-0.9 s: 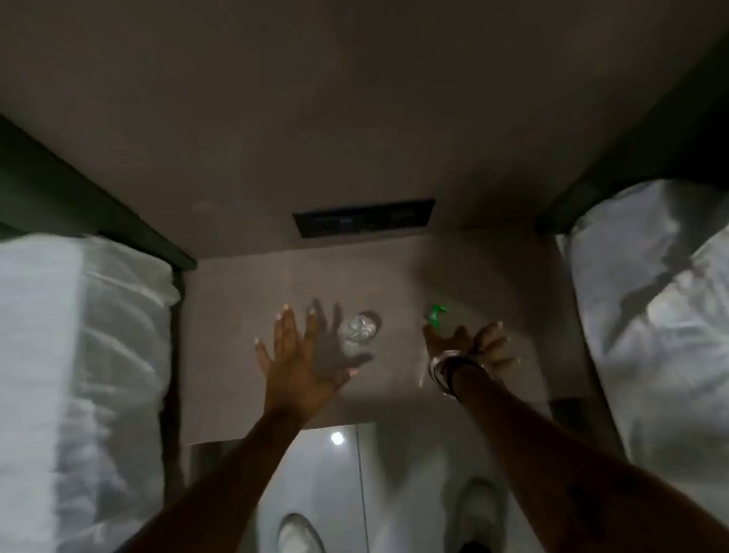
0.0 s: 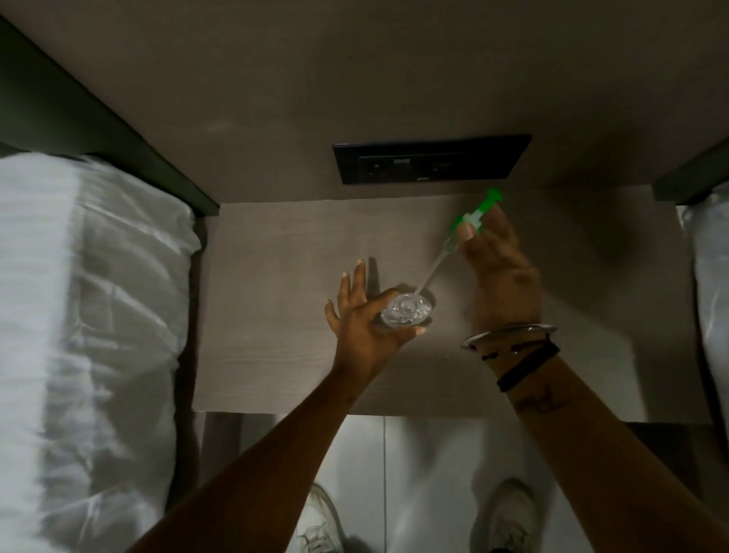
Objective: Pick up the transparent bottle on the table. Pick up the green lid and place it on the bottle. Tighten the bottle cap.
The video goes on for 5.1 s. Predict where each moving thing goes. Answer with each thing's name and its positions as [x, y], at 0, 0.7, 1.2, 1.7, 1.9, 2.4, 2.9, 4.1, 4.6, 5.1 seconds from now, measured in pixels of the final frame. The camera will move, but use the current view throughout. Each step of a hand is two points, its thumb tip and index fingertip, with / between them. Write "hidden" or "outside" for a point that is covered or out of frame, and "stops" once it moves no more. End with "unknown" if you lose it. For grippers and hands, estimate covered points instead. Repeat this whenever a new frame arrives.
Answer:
green pump lid with tube: [474, 218] [421, 297] [418, 305] [412, 299] [417, 297] [416, 303] [414, 302] [411, 298] [408, 296] [416, 309]
left hand: [423, 332]/[402, 294] [422, 327]/[407, 291] [421, 325]/[409, 295] [414, 316]/[408, 303] [418, 319]/[410, 298] [411, 322]/[407, 294] [418, 325]/[411, 291] [417, 327]/[402, 304] [419, 332]/[406, 297] [421, 332]/[414, 292]
right hand: [455, 230]/[469, 209] [407, 324]/[423, 270] [393, 321]/[404, 291] [383, 325]/[406, 284] [399, 318]/[408, 291] [388, 333]/[419, 280] [401, 315]/[407, 294] [404, 317]/[407, 293] [413, 303]/[415, 286] [420, 307]/[400, 311]

